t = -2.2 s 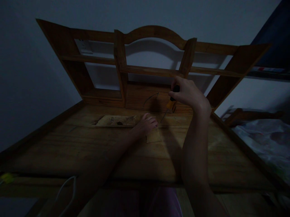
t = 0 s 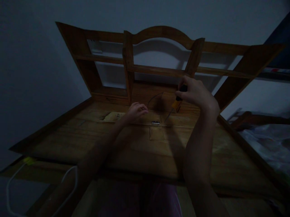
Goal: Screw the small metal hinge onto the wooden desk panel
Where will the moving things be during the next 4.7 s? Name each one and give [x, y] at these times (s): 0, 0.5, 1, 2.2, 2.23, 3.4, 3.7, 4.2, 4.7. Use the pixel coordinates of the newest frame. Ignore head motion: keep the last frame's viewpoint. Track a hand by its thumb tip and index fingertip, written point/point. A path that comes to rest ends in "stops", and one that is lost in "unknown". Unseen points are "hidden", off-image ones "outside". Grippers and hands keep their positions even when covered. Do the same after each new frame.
yellow and black screwdriver: [175, 104] [178, 103] [178, 103] [166, 104] [166, 103] [163, 103] stops
left hand: [147, 111]/[146, 112] [92, 116]/[87, 117] unknown
right hand: [178, 93]/[178, 90] [180, 92]/[180, 89] [181, 92]/[182, 90] [167, 95]/[167, 94] [167, 94]/[167, 94] [162, 96]/[161, 90] [161, 95]/[164, 89] stops

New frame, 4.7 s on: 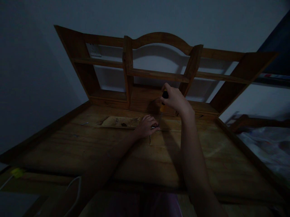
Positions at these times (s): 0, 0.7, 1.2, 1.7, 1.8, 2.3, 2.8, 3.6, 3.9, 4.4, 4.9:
left hand: [160, 129]/[158, 127] [151, 123]/[156, 124] stops

